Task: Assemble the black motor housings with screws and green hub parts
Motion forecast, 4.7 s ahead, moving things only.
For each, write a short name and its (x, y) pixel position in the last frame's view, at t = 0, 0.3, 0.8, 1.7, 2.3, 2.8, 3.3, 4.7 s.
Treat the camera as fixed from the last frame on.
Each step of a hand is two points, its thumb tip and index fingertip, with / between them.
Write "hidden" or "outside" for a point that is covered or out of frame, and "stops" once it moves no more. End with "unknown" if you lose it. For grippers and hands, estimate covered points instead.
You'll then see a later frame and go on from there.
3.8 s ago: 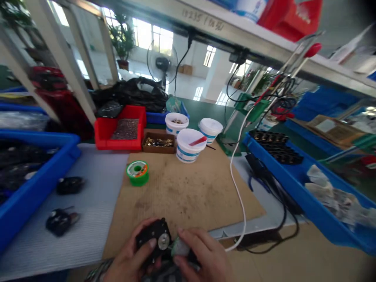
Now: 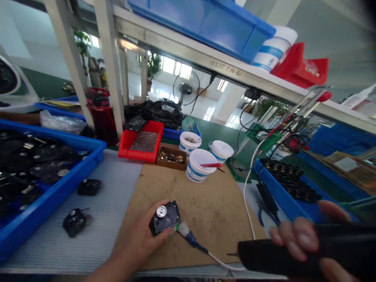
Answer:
black motor housing: (165, 219) (165, 224) (166, 227) (166, 227) (168, 222) (173, 221) stops
black electric screwdriver: hidden (232, 181) (195, 172) (198, 173) (239, 182) (237, 180) (243, 184) (230, 169)
green solder wire spool: (176, 228) (170, 231) (158, 236) (157, 236) (158, 236) hidden hidden hidden
black motor cover plate: (166, 215) (167, 219) (168, 226) (168, 227) (169, 219) (173, 217) stops
left hand: (171, 227)/(171, 204) (172, 233)/(173, 209) (172, 234)/(172, 210) (173, 232)/(173, 213) (173, 233)/(171, 203) (175, 229)/(177, 223) stops

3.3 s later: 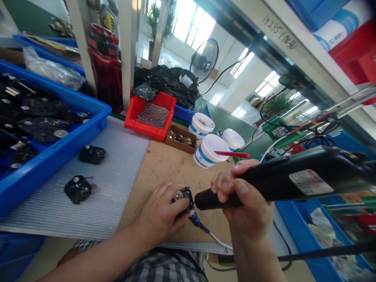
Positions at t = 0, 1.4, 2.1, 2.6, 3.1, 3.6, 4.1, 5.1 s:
black motor housing: (184, 201) (184, 201) (172, 196) (163, 162) (167, 155) (195, 179) (205, 183) (184, 226)
green-tipped power connector with white cable: (193, 217) (193, 217) (193, 217) (193, 217) (193, 217) (192, 206) (233, 193) (245, 234)
black electric screwdriver: (282, 178) (265, 160) (316, 203) (303, 216) (294, 225) (287, 231) stops
green solder wire spool: hidden hidden (176, 211) (170, 172) (171, 168) stops
black motor cover plate: (184, 197) (184, 198) (171, 192) (164, 159) (167, 153) (196, 177) (193, 188) (184, 223)
left hand: (184, 208)/(186, 205) (185, 209)/(186, 206) (174, 212)/(181, 198) (163, 168)/(165, 148) (171, 161)/(165, 135) (192, 179)/(200, 165) (201, 179)/(207, 179) (184, 219)/(184, 212)
right hand: (232, 178)/(237, 173) (225, 161)/(228, 157) (343, 192)/(309, 181) unknown

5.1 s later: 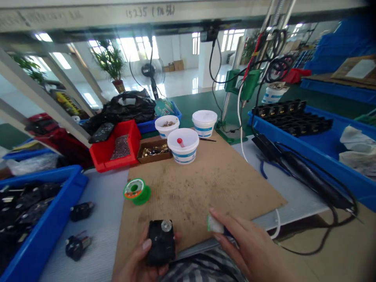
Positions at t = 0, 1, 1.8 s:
black motor housing: (160, 243) (166, 265) (169, 262)
green-tipped power connector with white cable: (215, 224) (181, 271) (186, 264)
black motor cover plate: (161, 239) (168, 261) (171, 258)
left hand: (153, 237)/(164, 226) (174, 270)/(175, 240) (174, 262)/(174, 238)
right hand: (221, 232)/(211, 212) (193, 279)/(183, 254) (194, 278)/(183, 249)

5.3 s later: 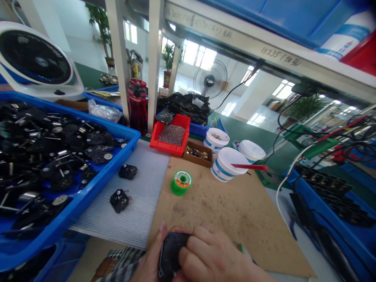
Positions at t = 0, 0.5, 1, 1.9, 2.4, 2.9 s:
black motor housing: (172, 255) (127, 242) outside outside (66, 224) (171, 235)
black motor cover plate: (175, 251) (161, 196) (142, 195) (137, 182) stops
black motor cover plate: hidden hidden hidden hidden (160, 198) (232, 232)
left hand: (164, 234)/(180, 235) (115, 218)/(141, 218) outside outside unknown
right hand: (177, 279)/(185, 263) (164, 179)/(165, 197) (136, 184)/(147, 196) (80, 193)/(84, 179) (156, 212)/(155, 187) (227, 236)/(229, 218)

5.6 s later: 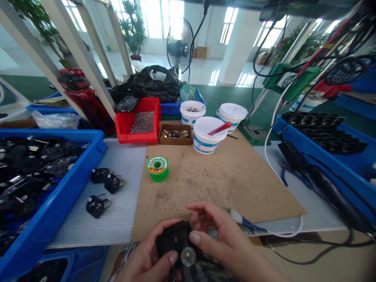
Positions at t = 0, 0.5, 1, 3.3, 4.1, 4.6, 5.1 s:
black motor housing: (172, 244) (180, 247) (176, 237) (163, 229) (165, 234) (167, 238) (164, 236)
green-tipped power connector with white cable: (236, 215) (236, 215) (236, 215) hidden (185, 240) (195, 229) (189, 228)
black motor cover plate: (177, 244) (183, 247) (178, 234) (165, 225) (167, 230) (170, 235) (166, 232)
right hand: (189, 240)/(184, 214) (189, 246)/(183, 242) (239, 222)/(233, 209) unknown

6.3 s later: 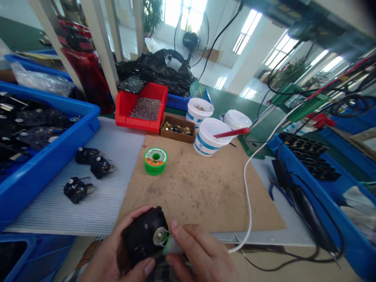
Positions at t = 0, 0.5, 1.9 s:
green-tipped power connector with white cable: (173, 245) (173, 242) (170, 232)
left hand: (152, 254)/(147, 214) (150, 232)/(147, 210) unknown
right hand: (171, 257)/(167, 226) (174, 254)/(170, 224) (173, 227)/(171, 239)

